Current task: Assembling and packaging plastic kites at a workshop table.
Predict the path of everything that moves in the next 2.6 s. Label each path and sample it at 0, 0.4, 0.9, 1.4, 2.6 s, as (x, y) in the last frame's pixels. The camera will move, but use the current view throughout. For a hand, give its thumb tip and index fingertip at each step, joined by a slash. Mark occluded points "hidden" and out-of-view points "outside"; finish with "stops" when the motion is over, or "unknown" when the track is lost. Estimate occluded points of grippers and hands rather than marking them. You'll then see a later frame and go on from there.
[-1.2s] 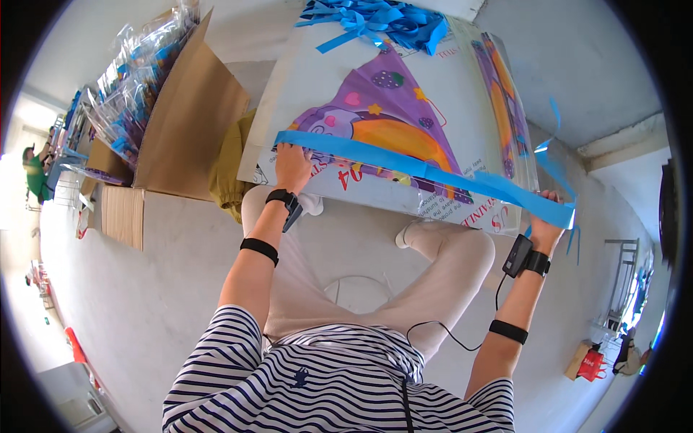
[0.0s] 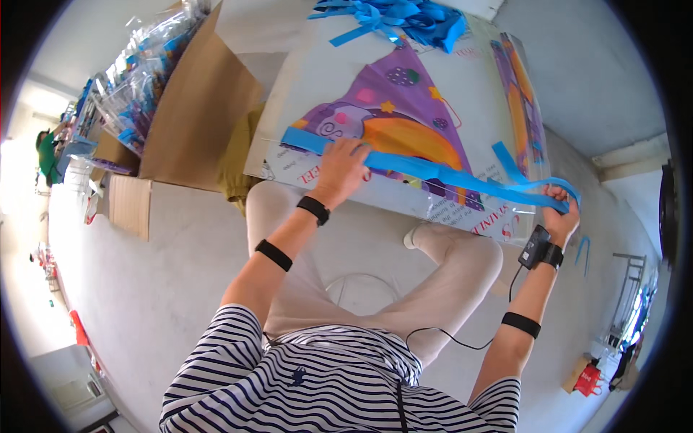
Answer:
long blue ribbon kite tail: (446, 175) (457, 171) (454, 183) (458, 187) (454, 194)
left hand: (366, 170)/(371, 149) (354, 145)/(353, 142) (363, 174)/(363, 165) (403, 177)/(408, 166) (410, 199)/(410, 177)
right hand: (572, 194)/(566, 194) (559, 203)/(568, 204) (576, 201)/(570, 196) (565, 210)/(558, 204) (581, 226)/(576, 225)

